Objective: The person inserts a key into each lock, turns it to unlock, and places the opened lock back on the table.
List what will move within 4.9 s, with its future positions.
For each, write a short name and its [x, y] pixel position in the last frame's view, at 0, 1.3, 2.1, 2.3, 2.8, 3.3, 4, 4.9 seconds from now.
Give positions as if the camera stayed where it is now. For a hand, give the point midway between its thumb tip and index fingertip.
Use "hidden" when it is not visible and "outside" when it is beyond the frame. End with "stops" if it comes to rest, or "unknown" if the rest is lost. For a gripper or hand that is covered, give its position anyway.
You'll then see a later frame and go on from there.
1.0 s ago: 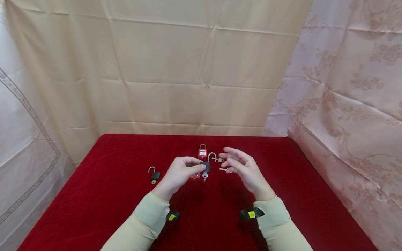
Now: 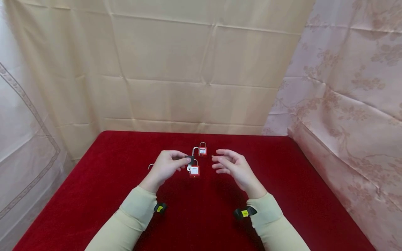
black padlock with key: [191, 160] [174, 176] [171, 175] stops
left hand: [190, 160] [173, 175] [169, 175] [168, 174] [166, 174] [171, 164] [186, 149] [189, 151]
right hand: [217, 155] [189, 170] [185, 174] [185, 174] [186, 174] [198, 165] [219, 153] [236, 147]

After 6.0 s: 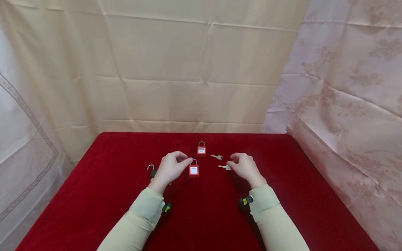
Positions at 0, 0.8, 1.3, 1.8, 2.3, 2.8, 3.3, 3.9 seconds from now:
silver key with red ring: [226, 167] [224, 167] [224, 167] [224, 166] [224, 166] [224, 164] [223, 160] [226, 153]
right hand: [230, 160] [228, 166] [228, 168] [229, 169] [228, 169] [227, 169] [225, 165] [227, 157]

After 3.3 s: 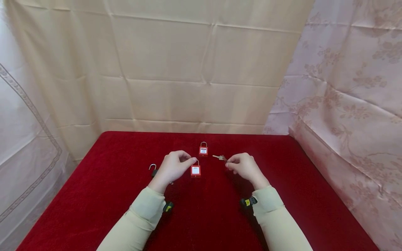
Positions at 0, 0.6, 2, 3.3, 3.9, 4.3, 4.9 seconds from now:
silver key with red ring: [225, 160] [229, 153] [235, 150] [236, 152] stops
left hand: [195, 160] [195, 156] [195, 152] [196, 169] [197, 171] [197, 170] [201, 170]
right hand: [227, 165] [229, 158] [234, 154] [236, 156] stops

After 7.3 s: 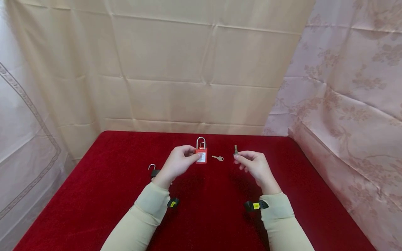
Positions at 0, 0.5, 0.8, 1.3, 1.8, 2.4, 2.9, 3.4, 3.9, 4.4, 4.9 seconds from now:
silver key with red ring: [236, 152] [235, 153] [231, 155] [216, 163] [203, 172] [199, 176] [199, 175] [200, 174] [201, 174] [201, 173] [202, 171]
right hand: [236, 156] [235, 157] [230, 159] [216, 167] [204, 178] [199, 182] [200, 179] [201, 179] [201, 178] [202, 177] [203, 174]

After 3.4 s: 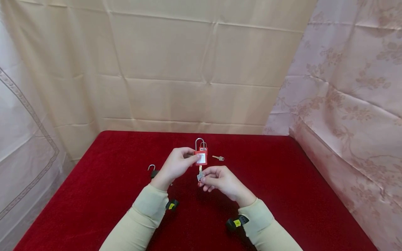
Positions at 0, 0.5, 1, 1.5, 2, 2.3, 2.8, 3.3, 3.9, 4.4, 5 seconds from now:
silver key with red ring: [200, 175] [201, 175] [201, 174] [203, 171] [204, 170] [205, 169] [204, 166] stops
right hand: [201, 179] [202, 179] [202, 178] [203, 175] [204, 171] [205, 169] [207, 166] [207, 166] [205, 168] [206, 166] [208, 165]

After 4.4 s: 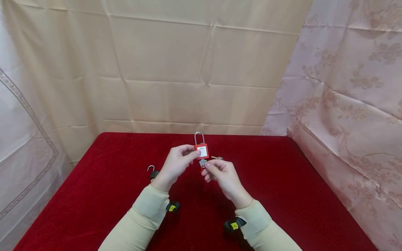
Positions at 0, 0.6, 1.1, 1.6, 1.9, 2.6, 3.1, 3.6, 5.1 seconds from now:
red padlock with white label: [202, 151] [202, 151] [203, 152] [204, 153] [203, 152] [202, 153] [205, 156] [208, 160] [215, 169]
silver key with red ring: [203, 163] [205, 163] [205, 165] [206, 166] [205, 165] [205, 165] [206, 169] [208, 173] [214, 183]
left hand: [200, 151] [200, 151] [201, 152] [203, 153] [201, 152] [200, 152] [204, 156] [206, 159] [213, 168]
right hand: [205, 165] [206, 164] [207, 167] [207, 169] [206, 167] [220, 153] [226, 146] [223, 144] [218, 153]

